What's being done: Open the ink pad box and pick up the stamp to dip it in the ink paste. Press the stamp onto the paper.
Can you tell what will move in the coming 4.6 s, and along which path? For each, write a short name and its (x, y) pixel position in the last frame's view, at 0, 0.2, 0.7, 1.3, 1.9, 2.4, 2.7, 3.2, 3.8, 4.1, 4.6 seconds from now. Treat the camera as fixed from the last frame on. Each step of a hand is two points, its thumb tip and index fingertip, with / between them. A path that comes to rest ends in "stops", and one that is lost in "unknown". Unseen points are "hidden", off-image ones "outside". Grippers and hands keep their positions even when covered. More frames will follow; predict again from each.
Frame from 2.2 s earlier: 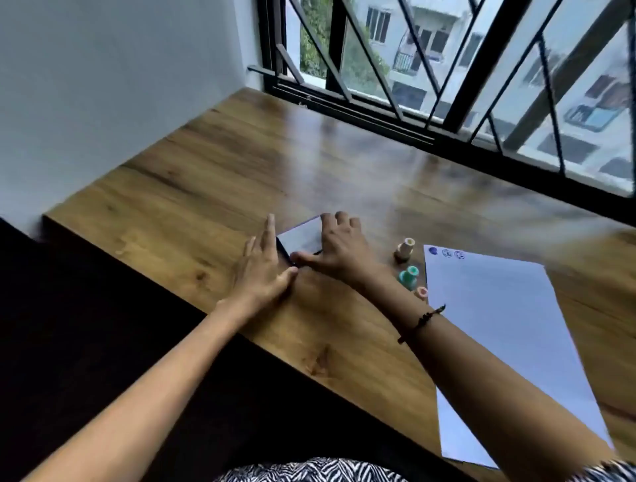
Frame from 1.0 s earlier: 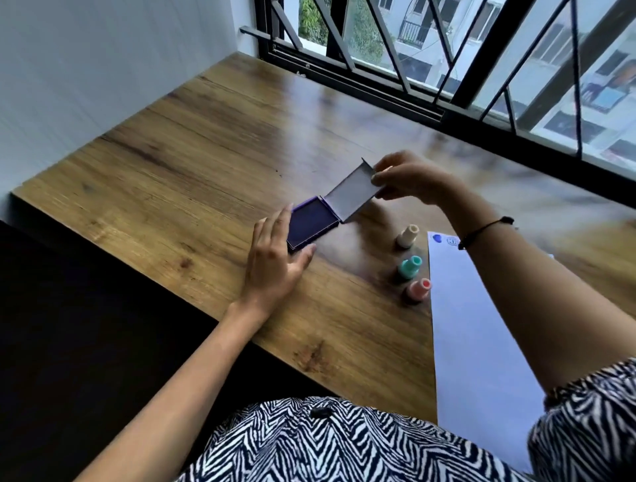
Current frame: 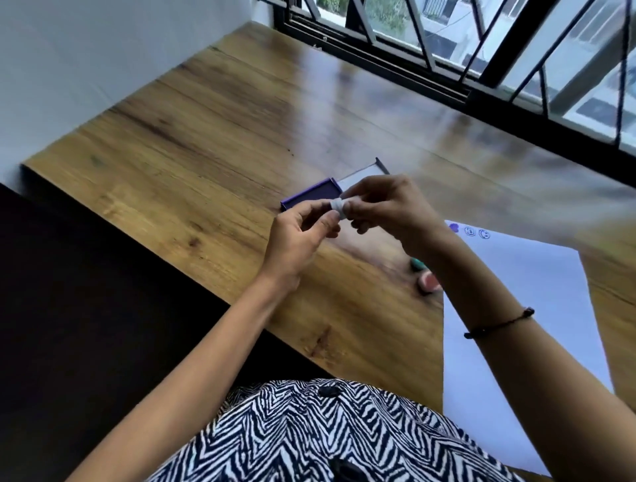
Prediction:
cream white stamp: (341, 207) (325, 209) (319, 198) (309, 196) (503, 211) (514, 231) (503, 233) (496, 234) (496, 234) (555, 224) (529, 224)
white stamp cap: (334, 207) (318, 209) (282, 204) (282, 207) (403, 212) hidden hidden hidden hidden hidden (503, 223)
left hand: (337, 213)/(339, 202) (319, 211)/(324, 207) (285, 202)/(290, 204) (284, 205)/(291, 210) (405, 208)/(403, 208) (502, 275)/(489, 269) (499, 278)/(494, 274) (497, 282)/(493, 274) (493, 279)/(487, 279) (490, 282)/(491, 274) (504, 225)/(509, 223)
right hand: (345, 206)/(340, 202) (329, 205)/(324, 201) (325, 189)/(318, 188) (316, 189)/(309, 189) (499, 208)/(505, 205) (513, 230)/(512, 224) (513, 228)/(508, 222) (512, 229)/(506, 225) (513, 233)/(502, 225) (552, 215)/(551, 210) (525, 221)/(530, 208)

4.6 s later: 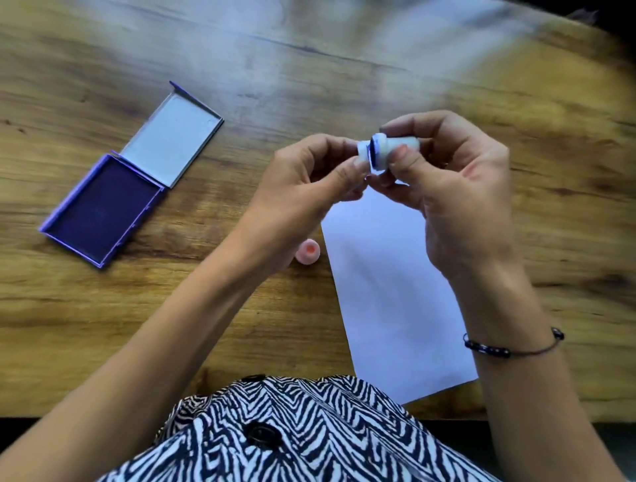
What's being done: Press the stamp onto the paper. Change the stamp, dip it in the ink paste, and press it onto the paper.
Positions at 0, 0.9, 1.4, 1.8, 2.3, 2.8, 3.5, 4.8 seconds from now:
cream white stamp: (394, 150) (283, 154) stops
teal stamp: (288, 223) (288, 223) (255, 207) (115, 206) (89, 208) (331, 84) (389, 151) (402, 151)
teal stamp cap: hidden hidden (236, 220) (94, 245) (13, 261) (187, 192) (388, 215) (379, 220)
left hand: (363, 163)/(370, 154) (229, 172)/(234, 156) (236, 223)/(244, 205) (88, 237)/(88, 242) (8, 256)/(9, 259) (179, 188)/(202, 170) (390, 206)/(375, 201) (375, 215)/(368, 206)
right hand: (387, 150)/(386, 135) (281, 139)/(269, 119) (244, 205)/(238, 198) (104, 209)/(78, 199) (83, 200)/(67, 196) (317, 86)/(318, 68) (390, 151)/(383, 141) (399, 152)/(388, 142)

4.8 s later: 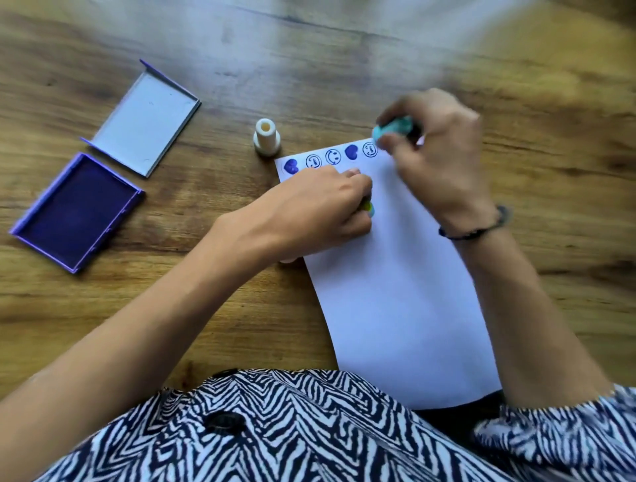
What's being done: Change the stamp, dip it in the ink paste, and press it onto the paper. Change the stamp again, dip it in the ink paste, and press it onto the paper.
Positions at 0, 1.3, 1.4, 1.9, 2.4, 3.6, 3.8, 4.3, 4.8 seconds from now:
teal stamp: (394, 130) (268, 188) (258, 193) (241, 215) stops
pink stamp: (272, 257) (272, 257) (272, 257) (271, 265) (255, 234) (34, 236) (52, 176) (383, 231) (366, 177)
teal stamp cap: (369, 207) (254, 193) hidden hidden hidden hidden hidden hidden hidden
pink stamp cap: hidden hidden hidden hidden (248, 229) (36, 346) (105, 337) (337, 232) (353, 245)
left hand: (363, 201)/(358, 192) (253, 187)/(258, 174) (226, 182)/(230, 163) (239, 197)/(247, 184) (238, 237)/(259, 212) (22, 353)/(58, 337) (95, 341)/(122, 330) (337, 236)/(337, 216) (353, 254)/(349, 227)
right hand: (389, 132)/(379, 121) (260, 187)/(256, 175) (258, 193)/(253, 181) (262, 236)/(294, 201) (250, 221)/(261, 226) (55, 213)/(41, 212) (103, 135)/(92, 122) (379, 218)/(384, 217) (374, 162)/(367, 154)

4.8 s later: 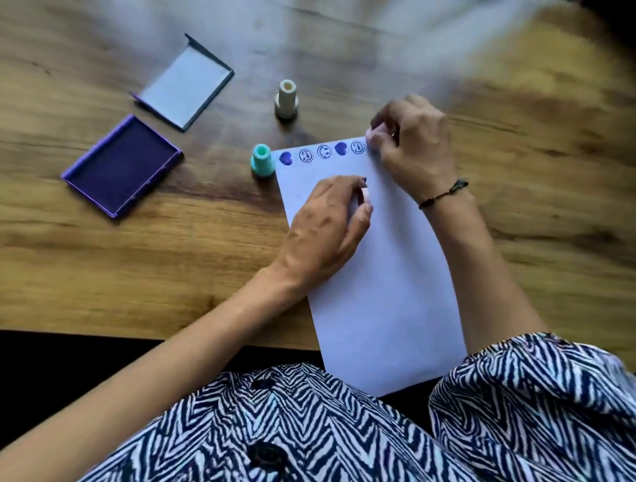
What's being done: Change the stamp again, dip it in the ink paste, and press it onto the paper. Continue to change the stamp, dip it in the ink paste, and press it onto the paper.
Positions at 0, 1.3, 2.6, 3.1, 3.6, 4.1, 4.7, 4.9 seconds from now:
pink stamp: (378, 134) (436, 134) (409, 193) (404, 191) (401, 194) (92, 137) (102, 163) (102, 172)
pink stamp cap: (365, 195) (363, 193) (359, 167) (363, 179) (361, 179) (114, 227) (110, 233) (121, 232)
left hand: (365, 201)/(361, 181) (364, 198)/(360, 180) (362, 171)/(362, 161) (366, 183)/(366, 164) (364, 183)/(364, 166) (112, 231)/(127, 223) (109, 232)/(122, 229) (118, 230)/(124, 226)
right hand: (383, 127)/(376, 123) (422, 126)/(432, 126) (405, 183)/(410, 179) (395, 192)/(404, 180) (392, 199)/(405, 179) (101, 120)/(83, 120) (122, 152)/(102, 153) (116, 156)/(98, 154)

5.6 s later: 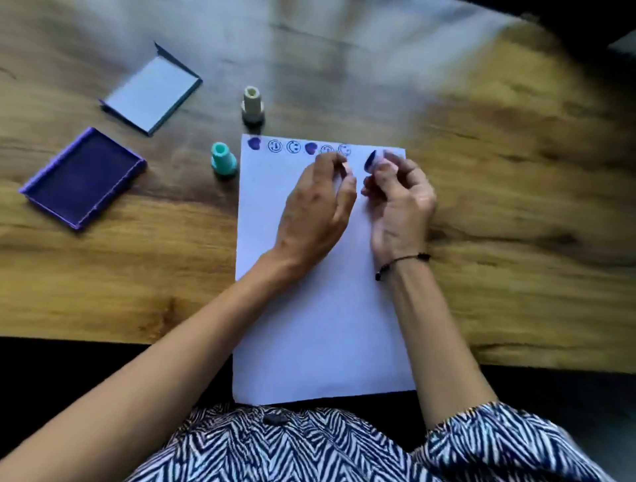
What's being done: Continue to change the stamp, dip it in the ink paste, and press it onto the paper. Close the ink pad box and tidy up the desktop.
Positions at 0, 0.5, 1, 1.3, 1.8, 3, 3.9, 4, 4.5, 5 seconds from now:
ink pad lid: (152, 92) (152, 92) (152, 92) (152, 92) (152, 92) (152, 92) (152, 92) (152, 92) (99, 23) outside
pink stamp: (378, 163) (366, 142) (366, 148) (362, 148) (362, 148) (353, 165) (222, 131) stops
pink stamp cap: (347, 169) (350, 174) (350, 173) (350, 173) (350, 173) (333, 166) hidden hidden hidden hidden
left hand: (347, 170)/(339, 157) (350, 177)/(340, 165) (352, 176)/(343, 164) (352, 176)/(343, 163) (351, 175)/(343, 163) (332, 172)/(341, 157) (137, 127)/(120, 92) (158, 115)/(124, 78) (126, 70)/(76, 22) (45, 182)/outside
right hand: (378, 163)/(383, 157) (368, 135)/(366, 134) (368, 141)/(364, 137) (366, 142)/(360, 137) (368, 145)/(358, 141) (334, 163)/(342, 162) (227, 110)/(211, 91) (236, 94)/(211, 74) (130, 44)/(138, 74) outside

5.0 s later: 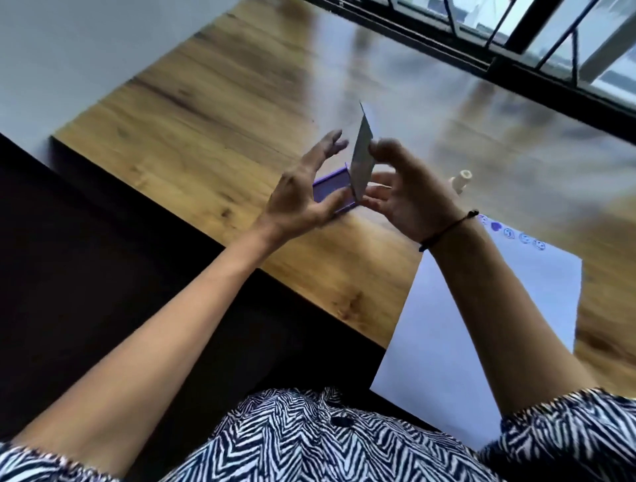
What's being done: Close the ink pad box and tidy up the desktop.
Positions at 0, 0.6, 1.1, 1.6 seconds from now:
ink pad lid: (362, 154) (336, 198) (330, 194) (344, 193)
purple ink pad base: (334, 189) (328, 182) (313, 207) (327, 210)
left hand: (346, 187)/(332, 135) (319, 150)/(318, 138) (321, 148)/(317, 136) (438, 175)/(447, 180)
right hand: (360, 147)/(358, 155) (329, 226)/(347, 196) (318, 221)/(337, 178) (472, 272)/(497, 255)

